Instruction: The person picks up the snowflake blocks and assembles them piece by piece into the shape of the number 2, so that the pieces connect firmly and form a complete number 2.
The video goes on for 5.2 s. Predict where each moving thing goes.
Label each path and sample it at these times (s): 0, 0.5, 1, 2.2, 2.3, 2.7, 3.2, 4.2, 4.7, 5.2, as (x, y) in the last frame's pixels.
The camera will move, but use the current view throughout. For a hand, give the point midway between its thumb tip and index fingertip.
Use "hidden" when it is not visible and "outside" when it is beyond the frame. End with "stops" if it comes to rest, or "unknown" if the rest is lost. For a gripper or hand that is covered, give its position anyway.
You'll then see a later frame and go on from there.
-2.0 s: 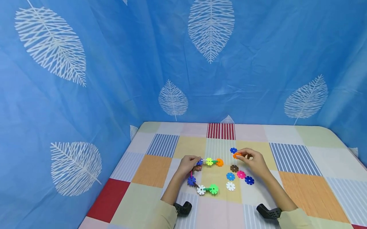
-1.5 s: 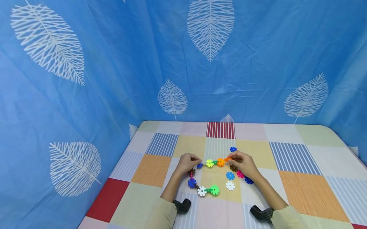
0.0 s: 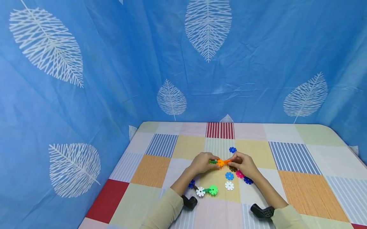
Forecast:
multicolored snowflake block chain: (212, 162) (212, 162) (213, 163) (213, 162) (214, 162) (214, 162) (214, 161) (210, 164) (210, 161) (219, 147)
blue snowflake block: (232, 149) (232, 149) (232, 149) (232, 151) (233, 152) (233, 159) (232, 159) (231, 162) (232, 162) (236, 159)
left hand: (222, 164) (222, 164) (223, 165) (225, 163) (226, 163) (226, 163) (226, 162) (213, 159) (197, 167) (199, 138)
right hand: (231, 163) (232, 163) (231, 164) (236, 151) (237, 152) (235, 157) (234, 158) (233, 160) (232, 163) (236, 160)

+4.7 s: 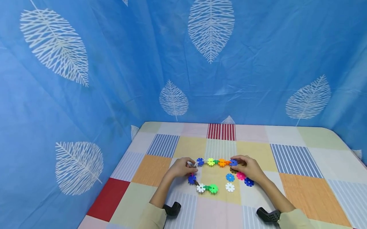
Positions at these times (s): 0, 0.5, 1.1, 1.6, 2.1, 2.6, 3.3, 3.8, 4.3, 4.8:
multicolored snowflake block chain: (211, 162) (220, 148) (222, 155) (216, 160) stops
orange snowflake block: (228, 163) (233, 156) (224, 169) (208, 171) stops
blue snowflake block: (233, 163) (237, 160) (223, 174) (204, 176) stops
brown snowflake block: (233, 170) (233, 170) (233, 170) (233, 170) (234, 167) (232, 165) (210, 174) stops
left hand: (198, 167) (201, 138) (200, 148) (199, 147) (194, 157) (204, 177) stops
right hand: (233, 164) (237, 161) (225, 177) (208, 183) (229, 168) (233, 167) (211, 176) (210, 178) (221, 174) (229, 184)

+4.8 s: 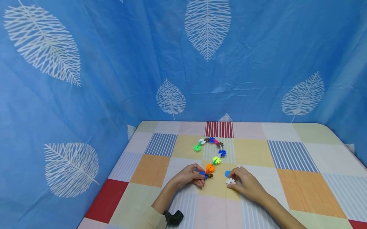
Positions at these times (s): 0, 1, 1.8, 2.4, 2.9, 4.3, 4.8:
white snowflake block: (231, 182) (216, 174) stops
light blue snowflake block: (228, 174) hidden (228, 173) (227, 172) (221, 174) stops
left hand: (206, 175) (206, 175) (206, 175) (205, 175) (205, 175) (206, 175) (214, 168)
right hand: (229, 183) (218, 174) (229, 173) (228, 173) (224, 175) (222, 175) (244, 174)

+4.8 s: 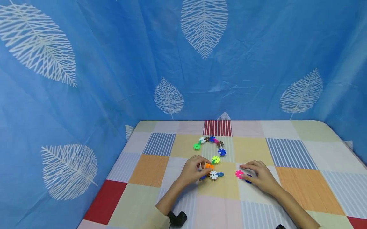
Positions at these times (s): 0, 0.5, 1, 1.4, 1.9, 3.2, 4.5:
multicolored snowflake block chain: (216, 160) (215, 160) (216, 159) (215, 159) (215, 159) (215, 159) (226, 163)
pink snowflake block: (239, 174) (231, 172) (226, 173) (224, 172) (224, 174) (225, 175) (233, 178)
dark blue snowflake block: (248, 179) (248, 179) (248, 179) (248, 179) (248, 180) (231, 173) (240, 177)
left hand: (213, 168) (221, 175) (220, 174) (220, 173) (224, 173) (228, 177) (215, 174)
right hand: (243, 173) (232, 171) (227, 171) (226, 172) (247, 176) (233, 177) (241, 180)

